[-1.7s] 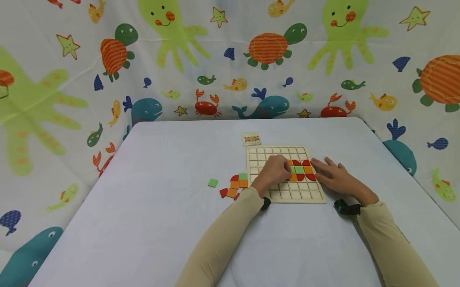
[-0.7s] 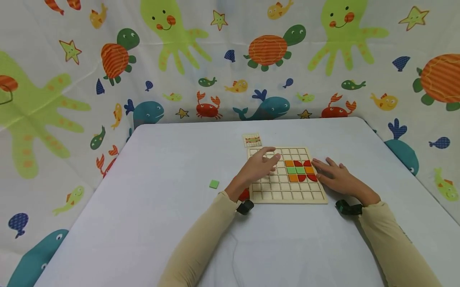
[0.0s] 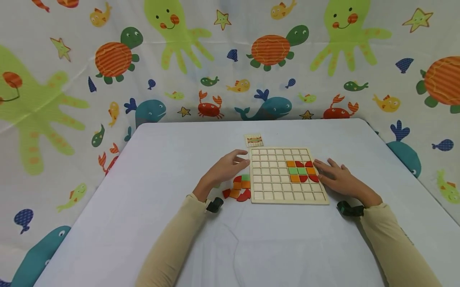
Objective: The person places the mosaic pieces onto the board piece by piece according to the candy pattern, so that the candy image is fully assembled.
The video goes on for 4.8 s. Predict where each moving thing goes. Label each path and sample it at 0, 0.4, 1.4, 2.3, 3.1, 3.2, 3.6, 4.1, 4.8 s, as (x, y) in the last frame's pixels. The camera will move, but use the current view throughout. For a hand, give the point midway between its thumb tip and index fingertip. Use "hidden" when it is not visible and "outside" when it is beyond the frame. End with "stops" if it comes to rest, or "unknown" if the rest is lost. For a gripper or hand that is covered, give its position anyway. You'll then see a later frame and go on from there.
orange square tile: (237, 186) (237, 186) (230, 183) (223, 169) (239, 150) (243, 148) (258, 142) (277, 143) (281, 160)
left hand: (245, 158) (231, 174) (223, 183) (221, 170) (235, 149) (239, 147) (254, 140) (272, 143) (278, 159)

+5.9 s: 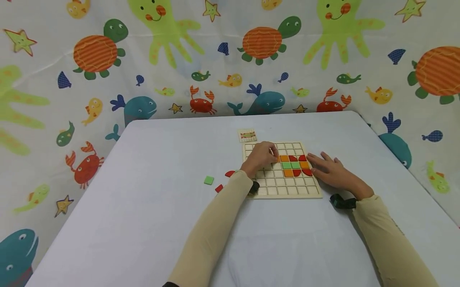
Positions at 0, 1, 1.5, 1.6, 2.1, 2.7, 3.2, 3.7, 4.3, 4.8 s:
green square tile: (239, 173) (239, 173) (239, 173) (239, 173) (239, 171) (237, 159) (247, 153) (267, 155) (277, 165) (279, 165)
left hand: (274, 159) (243, 160) (234, 174) (234, 174) (236, 172) (234, 160) (243, 151) (262, 154) (273, 162) (274, 164)

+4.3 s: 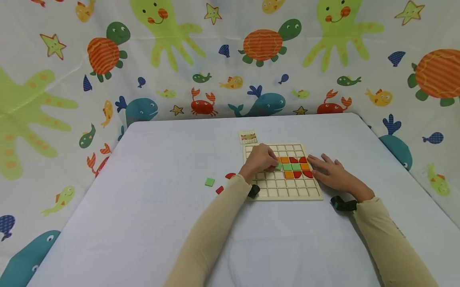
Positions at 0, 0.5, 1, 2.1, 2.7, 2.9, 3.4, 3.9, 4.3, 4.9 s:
orange square tile: (240, 181) (240, 181) (240, 181) (240, 181) (240, 181) (240, 181) (239, 178) (239, 173) (237, 172) (241, 167)
left hand: (274, 164) (275, 165) (274, 166) (250, 155) (235, 179) (234, 181) (234, 179) (234, 177) (234, 173) (239, 167)

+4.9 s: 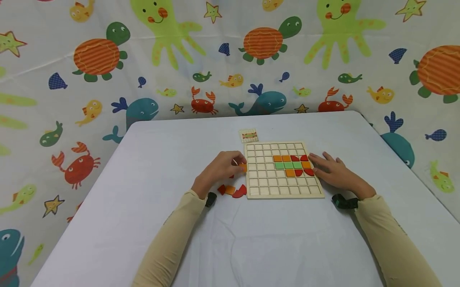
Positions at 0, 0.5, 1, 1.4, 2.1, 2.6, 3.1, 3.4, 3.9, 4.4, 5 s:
orange square tile: (244, 167) (257, 158) (270, 159) (279, 167) (278, 171) (281, 172) (282, 176) stops
left hand: (241, 167) (254, 155) (266, 158) (275, 165) (274, 169) (276, 171) (281, 169) (270, 157) (239, 167) (230, 181) (231, 174)

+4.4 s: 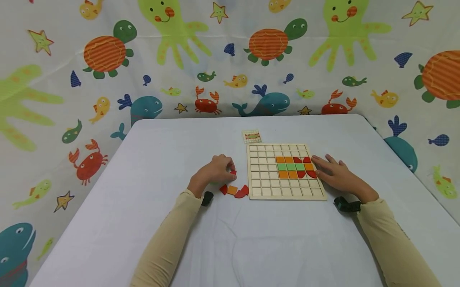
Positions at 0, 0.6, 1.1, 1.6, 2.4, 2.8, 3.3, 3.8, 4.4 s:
red quarter-circle tile: (233, 172) (234, 165) (243, 158) (260, 153) (272, 159) stops
left hand: (230, 176) (232, 169) (242, 157) (257, 152) (267, 158) (268, 159) (267, 159) (266, 150) (245, 152)

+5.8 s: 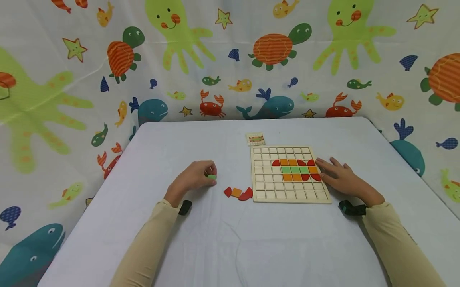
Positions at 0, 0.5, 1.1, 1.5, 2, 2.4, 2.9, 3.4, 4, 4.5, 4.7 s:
green square tile: (212, 177) (219, 169) (235, 164) (245, 163) (258, 159) (268, 161) (274, 165) (277, 169) stops
left hand: (211, 180) (218, 172) (231, 164) (241, 161) (253, 157) (261, 158) (268, 162) (271, 166) (271, 165) (267, 159) (260, 160)

